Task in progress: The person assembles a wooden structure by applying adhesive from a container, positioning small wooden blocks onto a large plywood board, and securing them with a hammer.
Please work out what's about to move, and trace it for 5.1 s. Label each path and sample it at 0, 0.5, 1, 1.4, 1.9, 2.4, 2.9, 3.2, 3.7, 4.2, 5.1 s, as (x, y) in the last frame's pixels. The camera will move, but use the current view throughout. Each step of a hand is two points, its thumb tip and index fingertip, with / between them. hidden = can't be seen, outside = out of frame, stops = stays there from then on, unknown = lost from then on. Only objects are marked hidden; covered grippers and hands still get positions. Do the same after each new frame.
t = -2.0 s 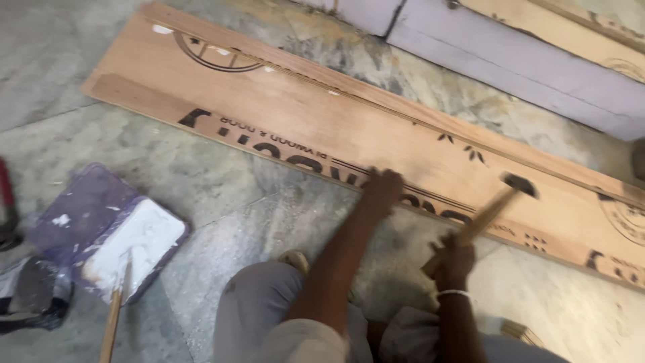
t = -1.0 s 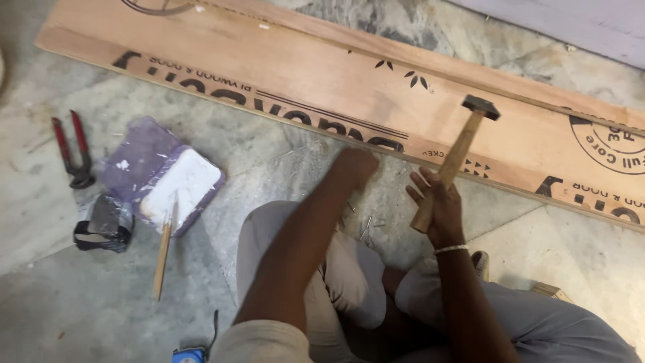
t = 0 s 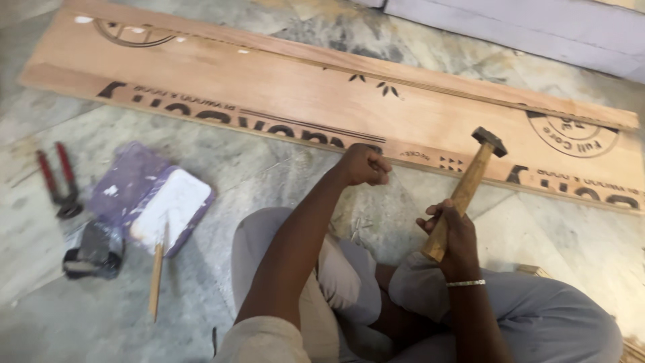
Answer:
wooden-handled hammer: (466, 190) (453, 175) (427, 163) (410, 178) (434, 179) (431, 172) (421, 168) (417, 172) (448, 147) (466, 145) (560, 131)
small steel nail: (381, 169) (384, 127) (383, 131) (377, 132) (386, 120) (386, 120) (386, 120) (386, 120) (386, 120) (386, 120) hidden
left hand: (386, 180)/(387, 170) (392, 135)/(391, 129) (388, 142)/(389, 135) (383, 144)/(378, 129) (377, 154)/(382, 135) (379, 147)/(382, 121) (378, 138)/(380, 115) (372, 138)/(382, 119) (377, 134)/(383, 109) (374, 140)/(380, 106) (369, 149)/(371, 110)
right hand: (449, 203)/(438, 208) (433, 191)/(425, 199) (406, 200)/(416, 206) (399, 213)/(411, 212) (416, 199)/(418, 207) (415, 196)/(418, 204) (408, 198)/(413, 201) (404, 201)/(412, 207) (418, 193)/(443, 166) (427, 179)/(441, 150) (479, 169)/(486, 162)

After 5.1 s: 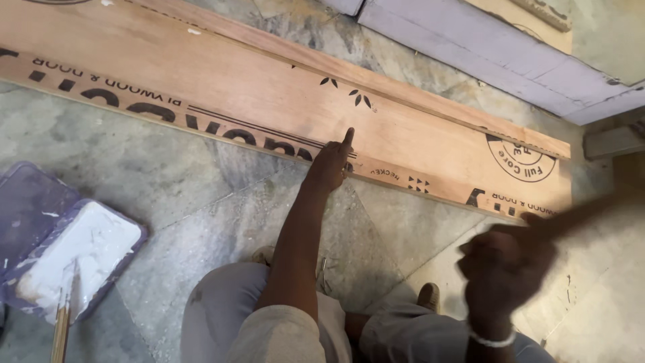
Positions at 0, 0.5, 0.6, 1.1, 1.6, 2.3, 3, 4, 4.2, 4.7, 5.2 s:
wooden-handled hammer: (574, 220) (433, 200) (541, 169) (410, 217) (451, 206) (431, 187) (500, 265) (467, 263) (465, 261) (465, 235) (423, 219)
long printed plywood board: (284, 101) (284, 101) (284, 101) (284, 101) (256, 77) (220, 64) (169, 58) stops
small steel nail: hidden hidden hidden hidden hidden hidden hidden hidden (384, 221) (394, 179) (397, 169)
left hand: (343, 171)/(349, 129) (348, 169)/(347, 120) (347, 171)/(347, 121) (350, 168)/(357, 126) (370, 162)/(376, 148) (317, 151)/(320, 137) (328, 260)/(330, 246) (391, 234)/(387, 222) (399, 227)/(396, 219) (399, 179)/(401, 175) (395, 169)/(403, 156)
right hand: (479, 241)/(486, 233) (428, 243)/(433, 245) (468, 230)/(467, 228) (409, 246)/(419, 254) (426, 204)/(423, 204) (409, 199)/(405, 187) (475, 264)/(471, 264) (444, 268)/(436, 269) (445, 267)/(438, 268) (432, 259)/(430, 258) (407, 255)/(432, 236)

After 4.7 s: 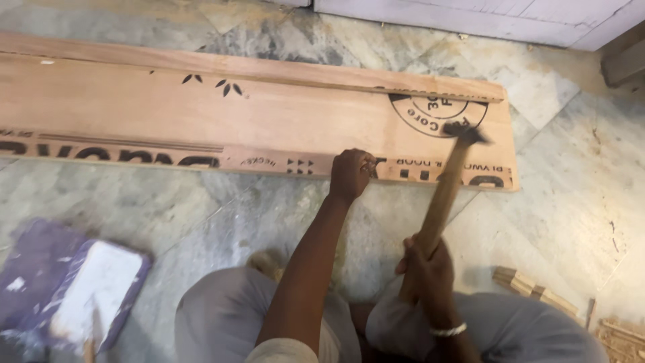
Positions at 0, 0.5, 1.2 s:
wooden-handled hammer: (440, 207) (399, 200) (414, 203)
left hand: (373, 164)/(374, 160) (369, 155)/(374, 140) (362, 169)/(362, 147)
right hand: (409, 238)/(412, 238) (387, 239)/(413, 214) (397, 251)/(429, 214)

